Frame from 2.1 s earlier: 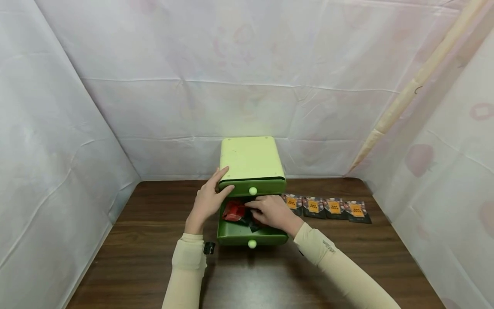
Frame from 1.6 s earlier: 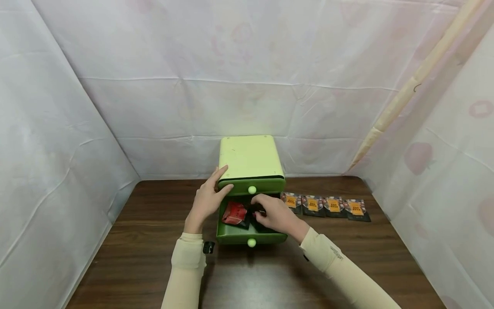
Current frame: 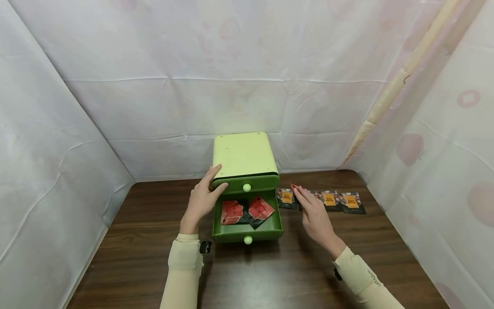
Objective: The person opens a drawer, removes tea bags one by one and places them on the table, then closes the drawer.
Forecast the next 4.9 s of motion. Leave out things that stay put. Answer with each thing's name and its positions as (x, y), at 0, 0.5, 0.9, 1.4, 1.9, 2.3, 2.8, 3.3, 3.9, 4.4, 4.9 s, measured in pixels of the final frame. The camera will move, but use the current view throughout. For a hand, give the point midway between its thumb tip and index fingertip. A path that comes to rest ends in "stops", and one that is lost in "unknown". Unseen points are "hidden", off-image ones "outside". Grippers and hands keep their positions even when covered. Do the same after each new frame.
red and black tea bag: (296, 189) (292, 201) (289, 209) (286, 220) (290, 219) stops
right hand: (299, 198) (290, 215) (285, 219) (283, 226) (282, 228) (282, 228) (286, 229) (295, 218) (273, 212) (253, 216) (238, 222)

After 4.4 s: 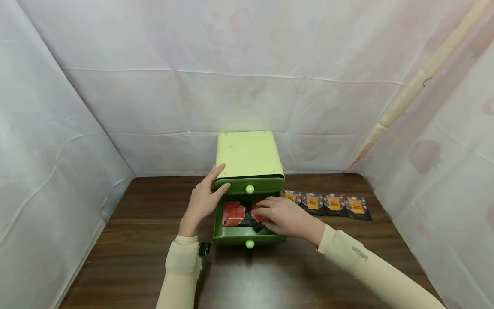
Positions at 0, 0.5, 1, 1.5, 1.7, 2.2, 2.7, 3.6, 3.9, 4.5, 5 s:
red and black tea bag: (235, 214) (235, 214) (233, 214) (231, 213) (231, 214) (231, 212) (231, 214) (247, 213) (274, 206) (309, 202) (316, 211)
right hand: (256, 220) (240, 225) (238, 222) (237, 218) (240, 221) (239, 220) (235, 217) (254, 217) (280, 213) (318, 209) (322, 218)

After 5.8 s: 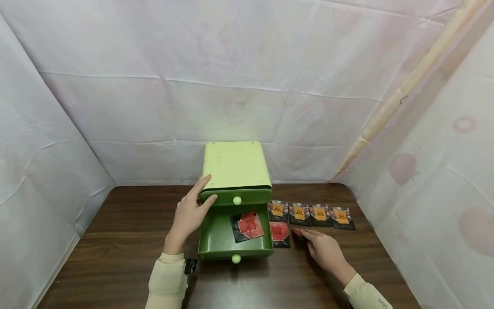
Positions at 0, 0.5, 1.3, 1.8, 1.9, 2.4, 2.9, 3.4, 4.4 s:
right hand: (303, 239) (299, 243) (302, 237) (297, 229) (293, 227) (266, 227) (246, 231) (237, 231) (239, 227)

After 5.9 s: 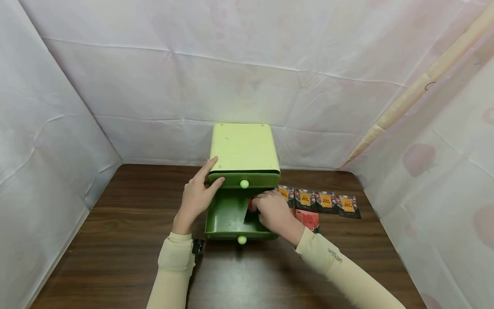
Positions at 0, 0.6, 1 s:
red and black tea bag: (252, 209) (262, 206) (279, 198)
right hand: (258, 210) (267, 207) (285, 203)

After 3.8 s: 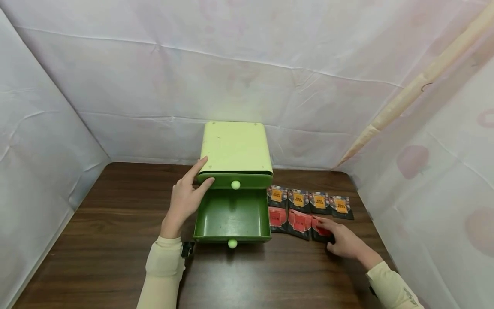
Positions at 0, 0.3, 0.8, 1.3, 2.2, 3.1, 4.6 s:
green drawer with round knob: (232, 224) (232, 224) (232, 224) (232, 224) (232, 224) (234, 223) (237, 196)
right hand: (322, 235) (321, 235) (323, 234) (302, 244) (248, 264) (234, 255) (236, 208)

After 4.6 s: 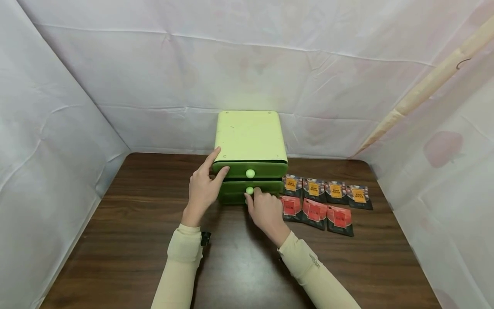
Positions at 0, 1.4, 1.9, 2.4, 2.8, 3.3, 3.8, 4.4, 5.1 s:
green drawer with round knob: (245, 199) (248, 195) (248, 195) (248, 201) (245, 208) (244, 213) stops
right hand: (249, 198) (247, 208) (246, 207) (245, 217) (242, 229) (241, 238) (241, 246) (243, 204) (247, 204)

